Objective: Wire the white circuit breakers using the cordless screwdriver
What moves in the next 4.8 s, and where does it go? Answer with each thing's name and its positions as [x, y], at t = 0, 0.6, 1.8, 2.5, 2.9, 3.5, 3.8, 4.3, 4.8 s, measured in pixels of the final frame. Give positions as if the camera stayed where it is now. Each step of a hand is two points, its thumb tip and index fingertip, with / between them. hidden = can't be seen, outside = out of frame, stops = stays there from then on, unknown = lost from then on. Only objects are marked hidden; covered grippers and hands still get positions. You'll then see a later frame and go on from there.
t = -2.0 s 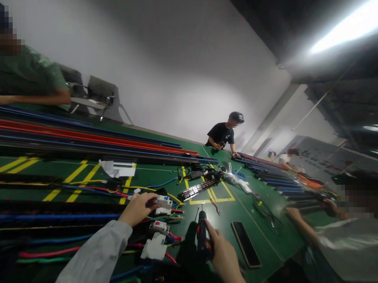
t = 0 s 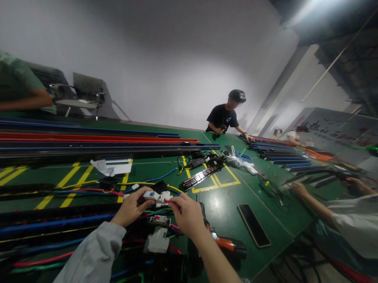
black and orange cordless screwdriver: [211, 237] [211, 237] [211, 237] [211, 237] [200, 237] [220, 216] [218, 208] [197, 195] [184, 191]
white circuit breaker: [157, 199] [160, 203] [160, 202] [160, 203] [162, 202] [165, 201] stops
left hand: [154, 200]/[153, 193] [163, 211]/[166, 200] [165, 205]/[165, 199] [167, 206]/[168, 200] [167, 206]/[169, 197] stops
right hand: [172, 203]/[170, 202] [172, 206]/[169, 208] [177, 206]/[173, 205] [179, 206]/[175, 200] [216, 262]/[210, 222] [219, 233]/[214, 218] [213, 225]/[209, 219] [202, 214]/[196, 210] [192, 207]/[189, 204]

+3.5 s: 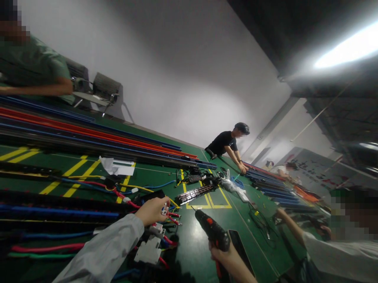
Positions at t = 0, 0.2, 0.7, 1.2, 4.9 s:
black and orange cordless screwdriver: [215, 233] [217, 222] [203, 207] [191, 201] [183, 189]
right hand: [212, 249]/[208, 235] [211, 238]/[206, 233] [204, 224]/[198, 221] [196, 218]/[193, 214] [187, 208]/[186, 206]

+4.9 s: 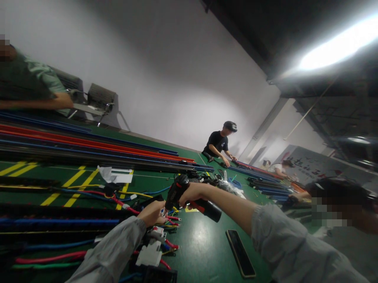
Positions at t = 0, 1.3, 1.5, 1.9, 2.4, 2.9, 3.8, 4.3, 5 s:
black and orange cordless screwdriver: [179, 190] [181, 191] [181, 191] [180, 191] [181, 191] [180, 191] [180, 192] [194, 188] [199, 234]
right hand: [183, 207]/[182, 206] [185, 207]/[185, 206] [185, 208]/[185, 206] [183, 207]/[184, 205] [184, 207]/[184, 206] [183, 208]/[182, 207] [185, 209]/[184, 207] [196, 206]/[195, 200] [212, 250]/[204, 223]

